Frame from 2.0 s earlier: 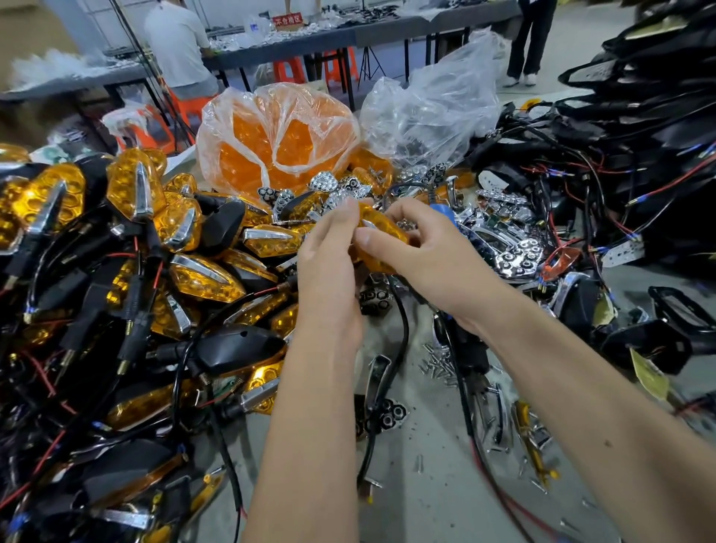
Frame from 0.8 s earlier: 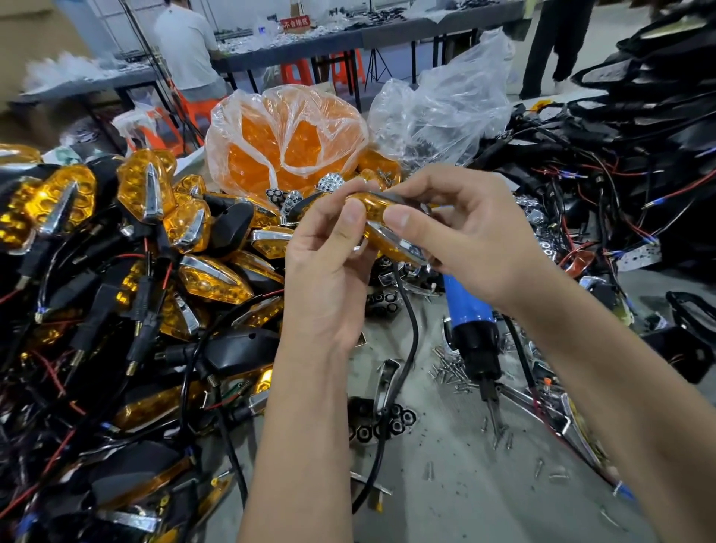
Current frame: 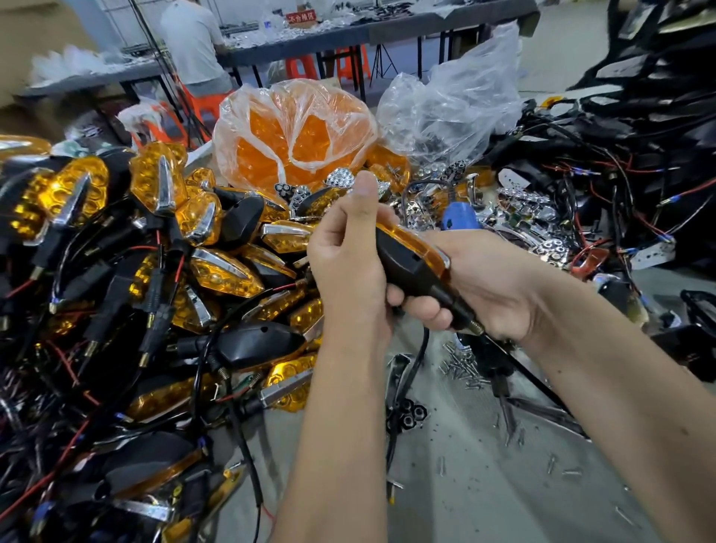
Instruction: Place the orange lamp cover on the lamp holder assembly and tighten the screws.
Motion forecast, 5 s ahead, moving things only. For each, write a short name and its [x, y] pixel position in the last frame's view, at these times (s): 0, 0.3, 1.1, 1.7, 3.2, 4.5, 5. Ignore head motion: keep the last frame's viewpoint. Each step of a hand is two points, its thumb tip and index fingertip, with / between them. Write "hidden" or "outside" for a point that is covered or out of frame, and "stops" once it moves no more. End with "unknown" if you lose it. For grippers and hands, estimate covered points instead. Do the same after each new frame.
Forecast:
amber turn signal lamp with black housing and cable: [412, 260] [402, 260] [404, 226] [405, 223] [408, 226] [330, 265] [316, 263]
left hand: [369, 177]/[392, 219] [357, 184]/[368, 248] [382, 208]/[387, 213] [381, 230]/[389, 194] [390, 209]/[402, 197] [303, 212]/[319, 220] [280, 209]/[304, 218]
right hand: [391, 241]/[379, 273] [392, 257]/[394, 243] [425, 226]/[403, 212] [411, 259]/[424, 209] [409, 245]/[409, 236] [414, 288]/[441, 303] [433, 349]/[436, 345]

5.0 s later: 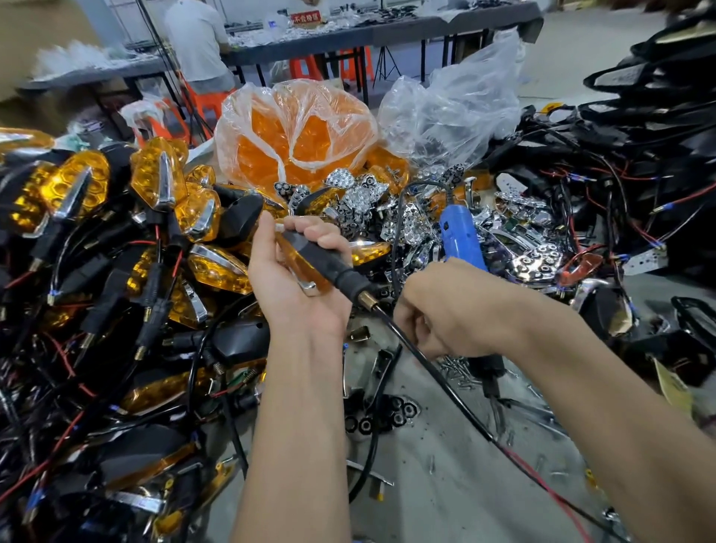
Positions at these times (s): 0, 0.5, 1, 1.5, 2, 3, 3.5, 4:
amber turn signal lamp with black housing and cable: [313, 262] [311, 259] [373, 281] [390, 289] [390, 288] [404, 284] [405, 291] [370, 286]
blue electric screwdriver: [463, 246] [463, 246] [463, 246] [463, 246] [463, 246] [463, 246] [465, 274] [491, 195]
small silver screw: hidden hidden [402, 249] [393, 261] [392, 263] [405, 251] hidden hidden
left hand: [279, 208]/[302, 217] [318, 218]/[337, 233] [358, 229]/[396, 251] [373, 234]/[403, 262] [375, 235]/[402, 261] [400, 232]/[428, 263] [394, 240]/[422, 268] [356, 239]/[383, 258]
right hand: [427, 349]/[429, 345] [398, 296]/[404, 298] [414, 253]/[405, 244] [405, 259]/[398, 261] [402, 258]/[399, 267] [408, 247]/[422, 256] [419, 276]/[492, 252] [470, 180]/[471, 206]

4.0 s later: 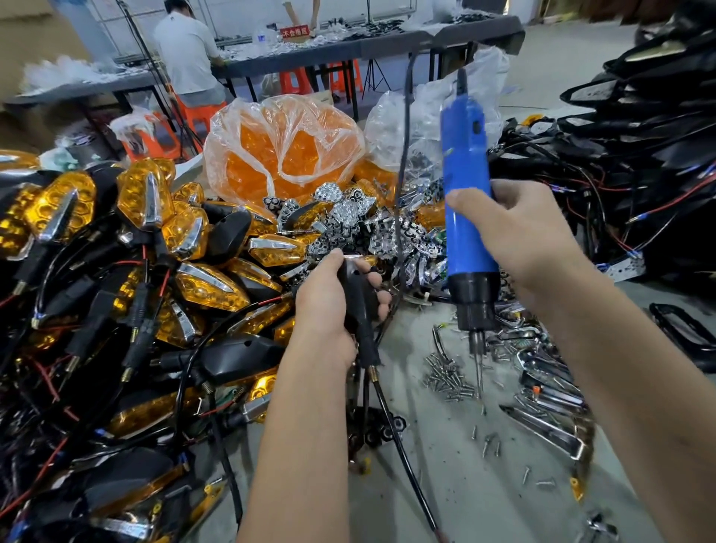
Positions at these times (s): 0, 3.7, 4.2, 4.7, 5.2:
amber turn signal lamp with black housing and cable: [358, 300] hidden hidden [398, 344] [370, 302]
blue electric screwdriver: [469, 213] hidden hidden [555, 209] [557, 175]

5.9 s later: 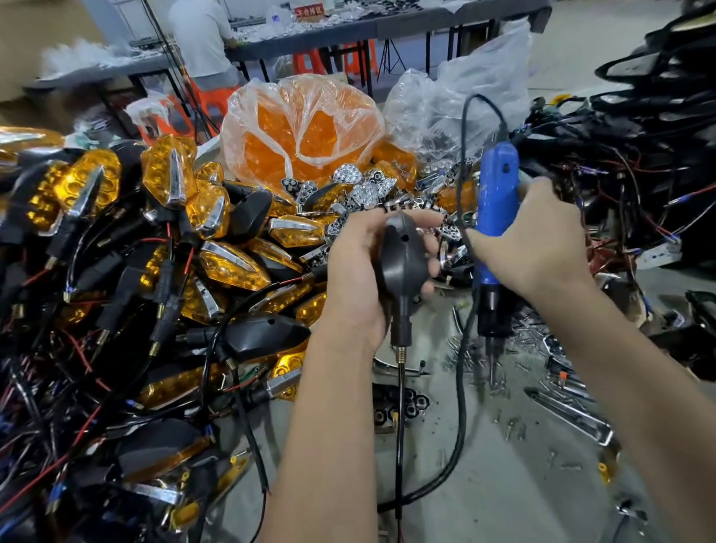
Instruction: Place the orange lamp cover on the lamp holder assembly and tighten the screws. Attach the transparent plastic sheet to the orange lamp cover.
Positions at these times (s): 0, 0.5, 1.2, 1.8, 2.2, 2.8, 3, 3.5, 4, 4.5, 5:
amber turn signal lamp with black housing and cable: [403, 257] [426, 228] [358, 169] [107, 150] [118, 161] stops
blue electric screwdriver: [497, 230] [479, 283] stops
orange lamp cover: [456, 197] hidden hidden hidden hidden hidden hidden hidden hidden hidden [444, 185]
silver reflector: hidden hidden hidden hidden hidden hidden hidden hidden hidden [395, 163] [437, 269]
left hand: [394, 212]/[450, 227] [458, 249]/[407, 204] [311, 215]/[311, 261] [94, 242]/[74, 225] [155, 219]/[128, 199] [331, 243]/[333, 230] [337, 247]/[344, 238] [341, 249]/[350, 240] [349, 251]/[360, 244] [345, 251]/[358, 245] [349, 240]/[355, 234]
right hand: [462, 233]/[520, 193] [414, 218]/[429, 242] [354, 133]/[351, 151] [118, 163]/[131, 145] [209, 194]/[216, 160] [380, 221]/[360, 207] [373, 217]/[348, 202] [409, 176]/[397, 161] [373, 169]/[397, 174] [414, 145]/[414, 176] [461, 180]/[446, 180]

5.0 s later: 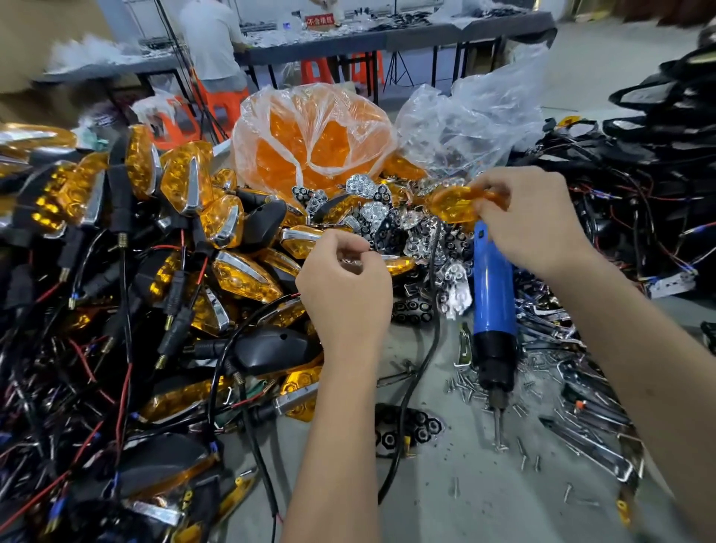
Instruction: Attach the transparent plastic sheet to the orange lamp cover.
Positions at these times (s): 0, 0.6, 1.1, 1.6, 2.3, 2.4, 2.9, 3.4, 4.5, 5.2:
orange lamp cover: [461, 204] [452, 239] [432, 260] [412, 258] [422, 252] [425, 253] [430, 255] [431, 259] [444, 245] [457, 243]
shiny plastic trim strip: hidden hidden hidden [567, 191] [466, 250] [459, 253] [449, 264] [451, 265] [450, 248] [466, 238]
left hand: [364, 255]/[371, 249] [456, 248]/[451, 263] [431, 265]/[426, 265] [407, 264]/[407, 258] [420, 255]/[414, 256] [418, 257]/[415, 257] [427, 257]/[430, 257] [427, 258]/[433, 256] [437, 251]/[421, 243] [434, 247]/[426, 239]
right hand: [478, 199]/[462, 198] [518, 213]/[541, 239] [542, 282]/[537, 287] [585, 162]/[561, 167] [466, 216]/[451, 217] [459, 222]/[445, 224] [450, 232]/[441, 234] [445, 234]/[441, 240] [456, 236]/[438, 230] [453, 247]/[450, 239]

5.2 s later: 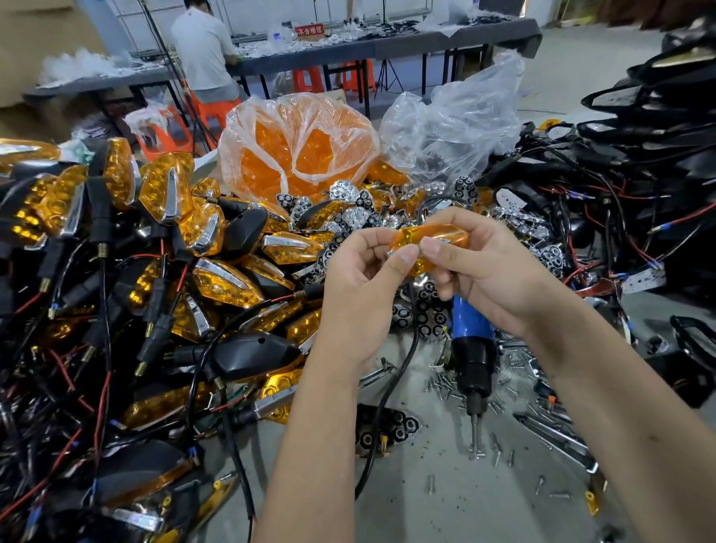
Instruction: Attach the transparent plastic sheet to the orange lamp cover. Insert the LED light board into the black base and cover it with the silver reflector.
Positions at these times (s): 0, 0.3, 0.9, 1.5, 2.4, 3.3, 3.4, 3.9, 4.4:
orange lamp cover: [427, 244] [433, 248] [430, 319] [414, 374] stops
shiny plastic trim strip: [436, 238] [424, 243] [420, 318] [417, 388] hidden hidden hidden hidden hidden
black lamp base with LED board and wires: hidden hidden hidden hidden [576, 226] [587, 217] [590, 214] [601, 201] [530, 218]
left hand: [408, 248]/[401, 241] [397, 247]/[409, 260] [419, 320]/[409, 302] [379, 276]/[378, 277] [548, 233]/[557, 238] [542, 196]/[551, 233] [555, 193]/[558, 233] [566, 230]/[567, 249] [514, 249]/[517, 266]
right hand: [423, 247]/[421, 240] [421, 252]/[415, 235] [422, 306]/[411, 284] [433, 258]/[438, 260] [557, 232]/[589, 223] [606, 244]/[603, 228] [605, 251]/[612, 236] [610, 313]/[616, 282] [518, 177]/[518, 178]

